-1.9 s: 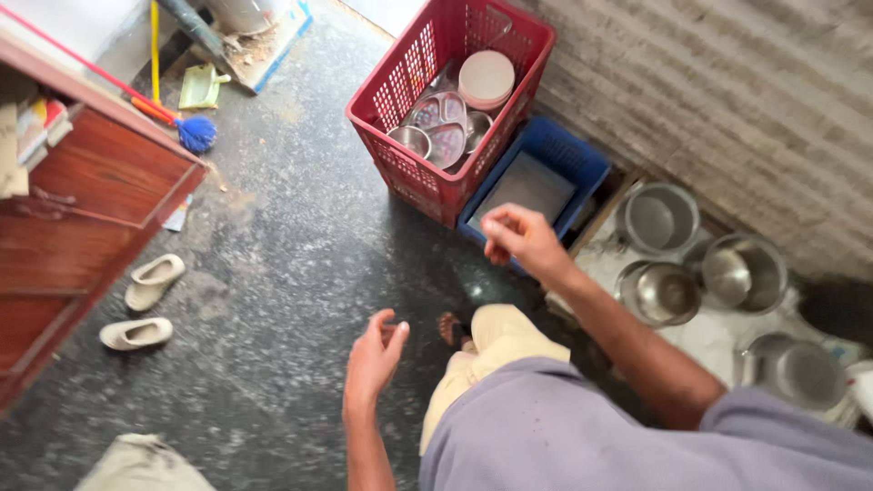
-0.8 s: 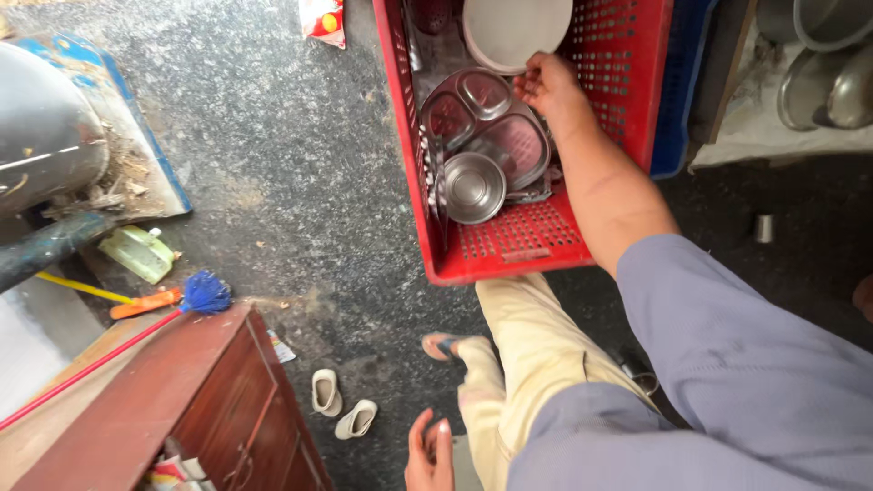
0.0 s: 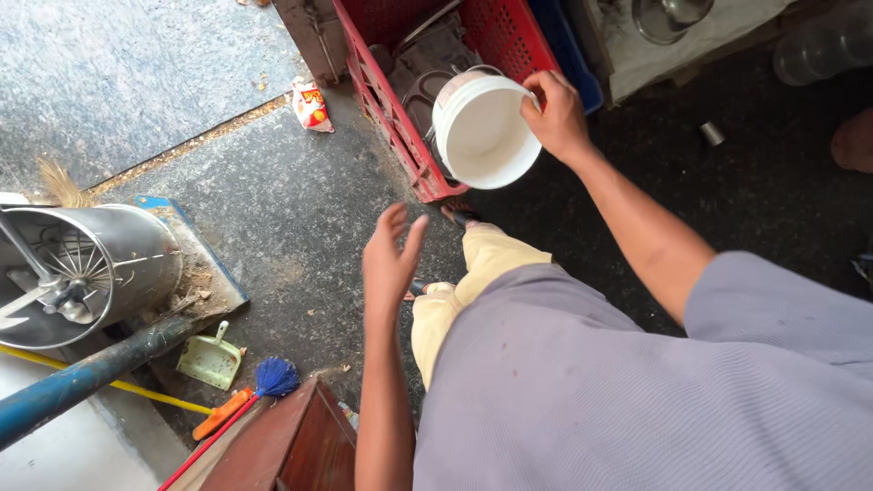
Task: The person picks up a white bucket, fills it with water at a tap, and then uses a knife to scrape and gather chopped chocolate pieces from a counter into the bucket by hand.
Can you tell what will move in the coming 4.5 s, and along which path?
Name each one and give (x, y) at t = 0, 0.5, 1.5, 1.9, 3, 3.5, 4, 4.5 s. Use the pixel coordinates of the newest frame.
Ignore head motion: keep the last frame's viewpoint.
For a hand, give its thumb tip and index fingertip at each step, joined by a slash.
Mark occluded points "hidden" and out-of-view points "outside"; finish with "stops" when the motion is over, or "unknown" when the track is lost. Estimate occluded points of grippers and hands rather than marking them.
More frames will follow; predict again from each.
white plastic bucket with label: (484, 128) (532, 143) (669, 27) (624, 77) (10, 165) outside outside outside
left hand: (425, 221)/(399, 205) (488, 175)/(466, 151) (641, 87)/(606, 63) (553, 100)/(529, 87) outside outside outside outside
right hand: (522, 98)/(526, 88) (583, 138)/(592, 129) (726, 62)/(738, 32) (746, 53)/(707, 25) outside/(40, 82) outside outside outside

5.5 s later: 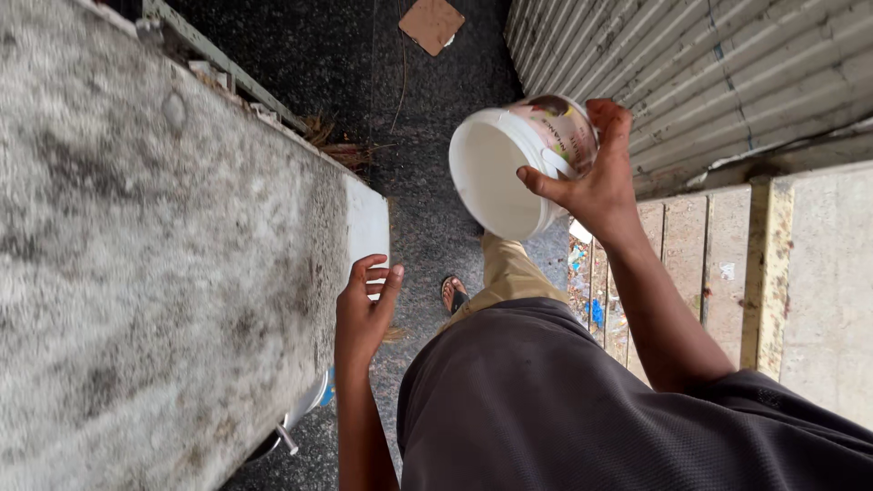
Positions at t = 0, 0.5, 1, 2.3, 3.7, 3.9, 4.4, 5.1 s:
white plastic bucket with label: (521, 164) outside outside outside outside outside outside outside
left hand: (398, 269)/(383, 261) (429, 57)/(409, 42) outside outside outside outside outside outside
right hand: (517, 182)/(585, 103) (339, 40)/outside outside outside outside outside outside outside

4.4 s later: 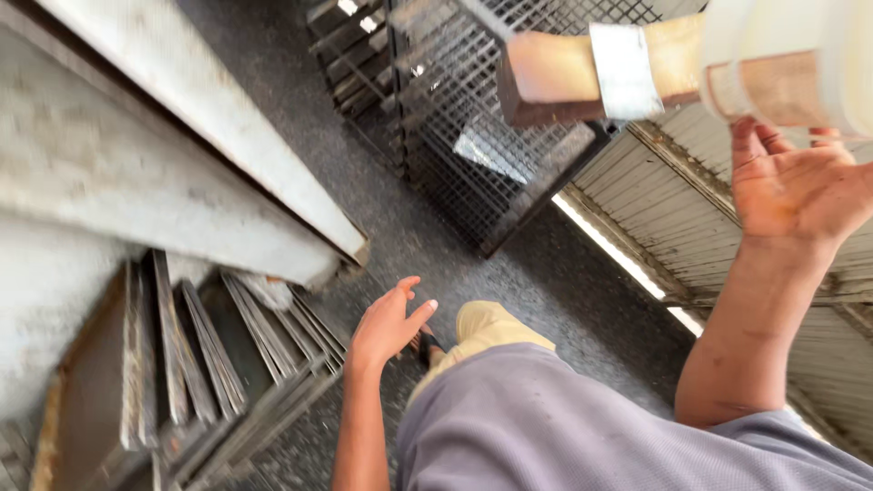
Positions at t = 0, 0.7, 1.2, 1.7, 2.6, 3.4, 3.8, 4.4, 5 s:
white plastic bucket with label: (788, 68) outside outside outside outside outside outside outside outside
left hand: (434, 304)/(414, 279) outside outside outside outside outside outside outside outside
right hand: outside/(814, 111) (716, 1)/outside outside outside outside outside outside outside outside

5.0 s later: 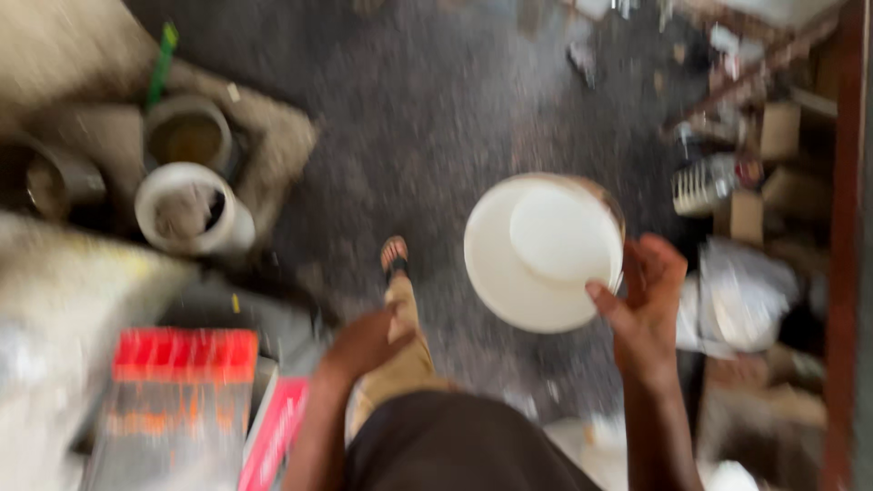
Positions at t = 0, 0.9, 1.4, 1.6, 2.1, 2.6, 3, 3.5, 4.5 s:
white plastic bucket with label: (544, 252) outside outside outside outside outside outside outside outside
left hand: (416, 333)/(404, 302) outside outside outside outside outside outside outside outside
right hand: (591, 290)/(647, 242) outside outside outside outside outside outside outside outside

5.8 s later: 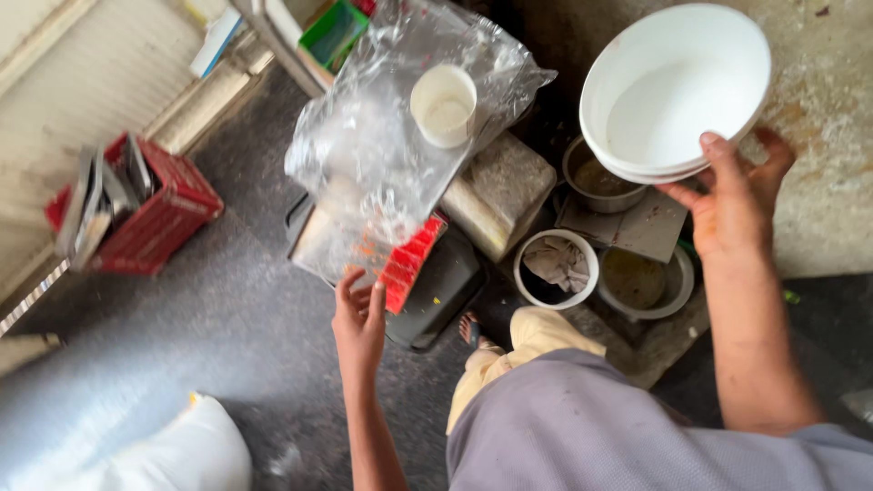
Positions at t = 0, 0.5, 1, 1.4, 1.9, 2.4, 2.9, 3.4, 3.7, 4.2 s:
white plastic bucket with label: (674, 93) (637, 7) (553, 29) (530, 33) outside (516, 40) outside (606, 11) outside outside
white plastic tap handle: hidden outside (439, 10) (425, 37) (427, 39) (429, 40) (435, 23) (441, 2) stops
left hand: (380, 285)/(364, 272) (401, 1)/outside (435, 12)/(437, 33) (413, 39)/(427, 39) (424, 37)/(433, 39) (424, 32)/(434, 41) outside (406, 1)/outside (399, 66)/(405, 61) outside
right hand: (709, 142)/(762, 126) (647, 37)/(695, 45) (559, 50)/(597, 55) (537, 51)/(572, 51) (516, 13)/(553, 2) (526, 50)/(556, 58) (570, 19)/(594, 19) (618, 42)/(657, 34) outside outside

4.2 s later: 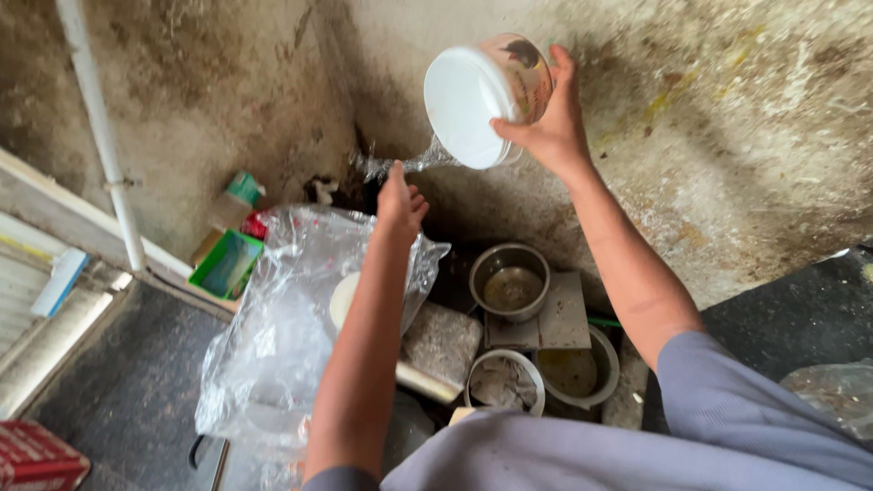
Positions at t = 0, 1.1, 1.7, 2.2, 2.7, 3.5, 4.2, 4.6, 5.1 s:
white plastic bucket with label: (486, 101) (504, 190) (477, 172) (401, 145) outside hidden hidden hidden hidden
left hand: (396, 163)/(405, 181) (504, 208)/(490, 175) (482, 232)/(478, 190) (402, 216)/(375, 180) unknown
right hand: (496, 121)/(559, 45) (543, 229)/(522, 232) (469, 212)/(463, 208) (462, 260)/(456, 256) (476, 242)/(474, 234) outside unknown

